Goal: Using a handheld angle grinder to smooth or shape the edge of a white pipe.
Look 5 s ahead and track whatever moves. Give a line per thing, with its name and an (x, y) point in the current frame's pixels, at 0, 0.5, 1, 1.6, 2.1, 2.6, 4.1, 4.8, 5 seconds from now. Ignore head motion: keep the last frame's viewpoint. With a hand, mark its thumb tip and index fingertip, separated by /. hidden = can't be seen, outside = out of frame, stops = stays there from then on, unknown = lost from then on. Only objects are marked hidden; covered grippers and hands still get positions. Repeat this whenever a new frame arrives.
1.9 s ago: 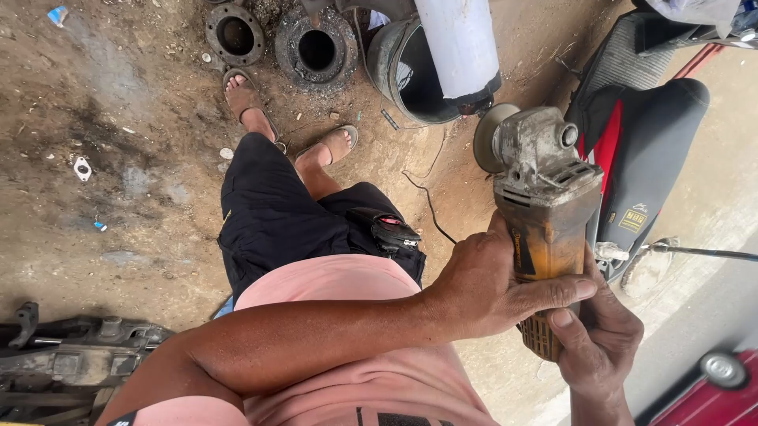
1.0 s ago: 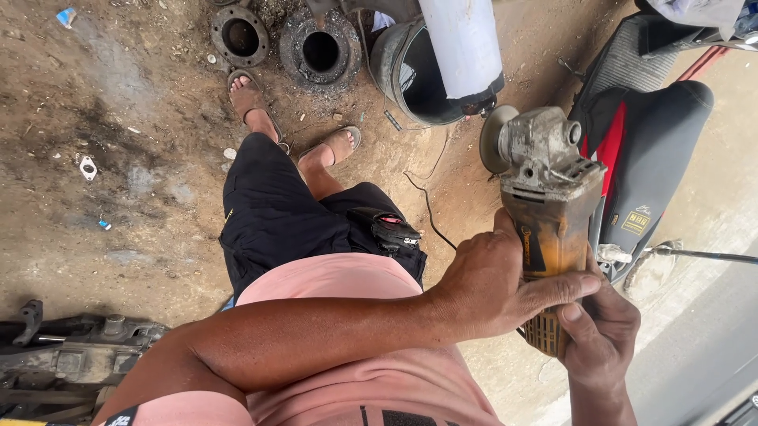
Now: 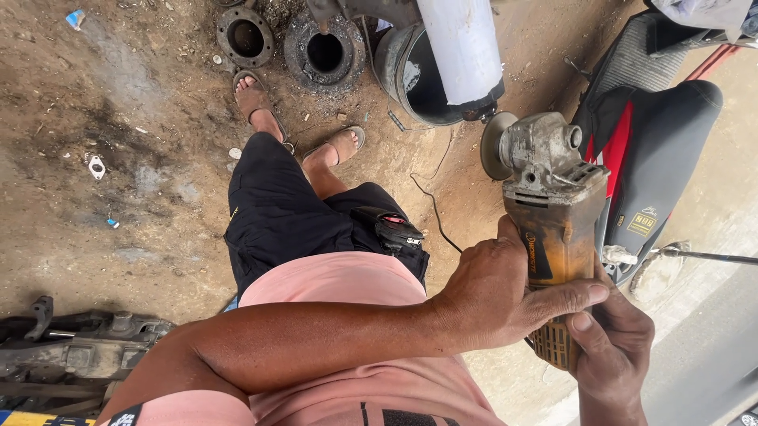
left hand: (598, 294)/(522, 242) (603, 297)/(524, 241) (602, 290)/(524, 238) (606, 288)/(523, 246) (602, 296)/(527, 238) (595, 305)/(529, 238) (570, 305)/(553, 241) (566, 307)/(561, 256) (564, 305)/(558, 246)
right hand: (578, 314)/(589, 253) (580, 318)/(589, 249) (583, 314)/(591, 246) (586, 310)/(579, 253) (580, 318)/(595, 250) (578, 325)/(599, 255) (562, 327)/(602, 261) (558, 323)/(601, 261) (556, 321)/(601, 262)

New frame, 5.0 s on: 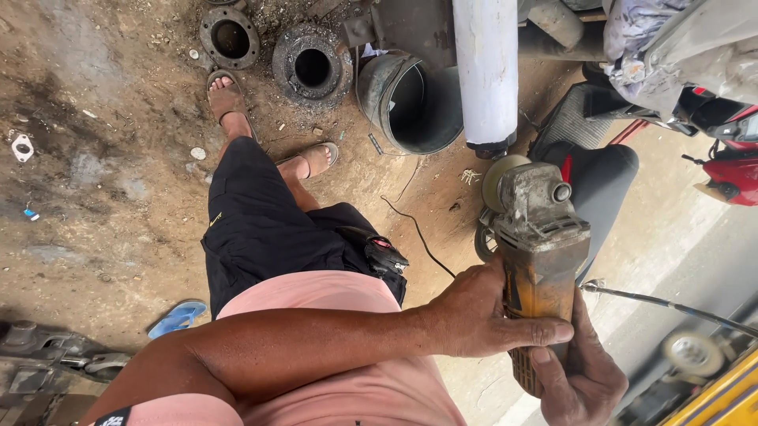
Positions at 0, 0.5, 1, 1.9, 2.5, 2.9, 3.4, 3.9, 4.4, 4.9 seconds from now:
left hand: (564, 332)/(546, 279) (559, 331)/(554, 280) (554, 334)/(551, 278) (550, 332)/(558, 294) (547, 334)/(559, 293) (547, 337)/(560, 298) (545, 333)/(556, 300) (551, 333)/(554, 284) (572, 327)/(537, 274) (583, 320)/(523, 269)
right hand: (539, 347)/(577, 295) (534, 342)/(575, 293) (531, 346)/(576, 298) (525, 340)/(576, 297) (526, 342)/(577, 299) (527, 348)/(579, 299) (524, 343)/(576, 297) (531, 348)/(576, 299) (547, 347)/(576, 292) (553, 344)/(571, 286)

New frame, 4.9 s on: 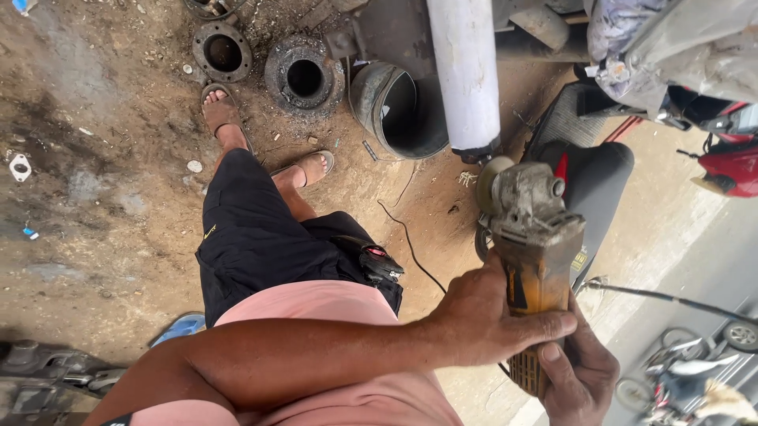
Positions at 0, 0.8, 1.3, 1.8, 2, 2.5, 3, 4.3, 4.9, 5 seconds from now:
yellow angle grinder: (537, 263) (529, 261) (537, 253) (523, 262) (535, 254) (548, 241) (529, 235) stops
left hand: (571, 321)/(514, 272) (553, 324)/(532, 252) (571, 314)/(526, 258) (549, 324)/(526, 257) (575, 316)/(521, 256) (606, 293)/(544, 252) (581, 279)/(518, 245) (576, 274)/(520, 240) (572, 271)/(522, 238) (571, 270)/(521, 236)
right hand: (547, 345)/(563, 286) (525, 335)/(564, 287) (541, 327)/(561, 274) (522, 335)/(559, 285) (541, 329)/(562, 275) (518, 313)/(539, 246) (518, 305)/(521, 269) (515, 299)/(519, 255) stops

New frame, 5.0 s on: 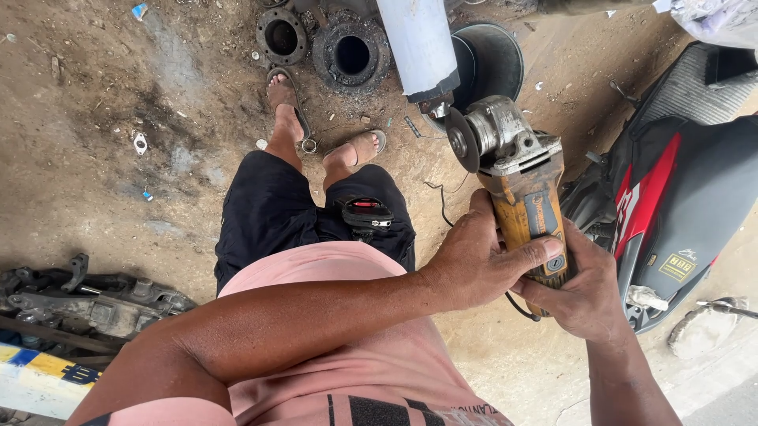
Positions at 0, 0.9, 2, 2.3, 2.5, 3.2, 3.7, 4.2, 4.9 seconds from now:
yellow angle grinder: (522, 200) (526, 198) (488, 223) (485, 219) (482, 219) (476, 219) (475, 218) (475, 217) (489, 219)
left hand: (553, 245)/(514, 207) (556, 245)/(515, 207) (510, 278)/(483, 225) (511, 274)/(484, 224) (512, 275)/(483, 225) (508, 276)/(491, 231) (505, 276)/(493, 230) (506, 276)/(500, 226) (499, 276)/(470, 227)
right hand: (511, 277)/(522, 228) (514, 279)/(525, 232) (467, 300)/(491, 247) (463, 297)/(499, 240) (463, 297)/(496, 239) (456, 295)/(493, 238) (456, 294)/(494, 237) (454, 292)/(493, 236) (464, 296)/(480, 263)

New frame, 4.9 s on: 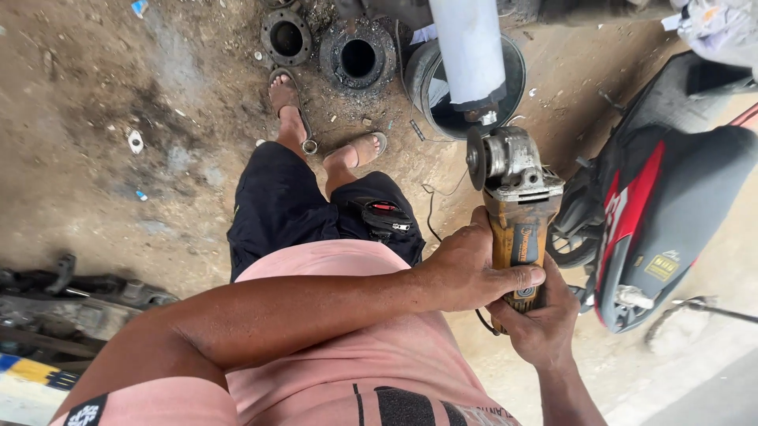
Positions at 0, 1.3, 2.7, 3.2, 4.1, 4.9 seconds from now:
yellow angle grinder: (520, 221) (537, 217) (536, 218) (555, 232) (440, 256) (393, 216)
left hand: (538, 276)/(500, 229) (550, 272)/(510, 233) (549, 274)/(510, 235) (567, 290)/(540, 240) (439, 85)/outside (459, 74)/outside
right hand: (493, 295)/(508, 263) (506, 294)/(526, 273) (506, 295)/(526, 284) (508, 301)/(531, 274) (368, 264)/(426, 253) (314, 216)/(387, 211)

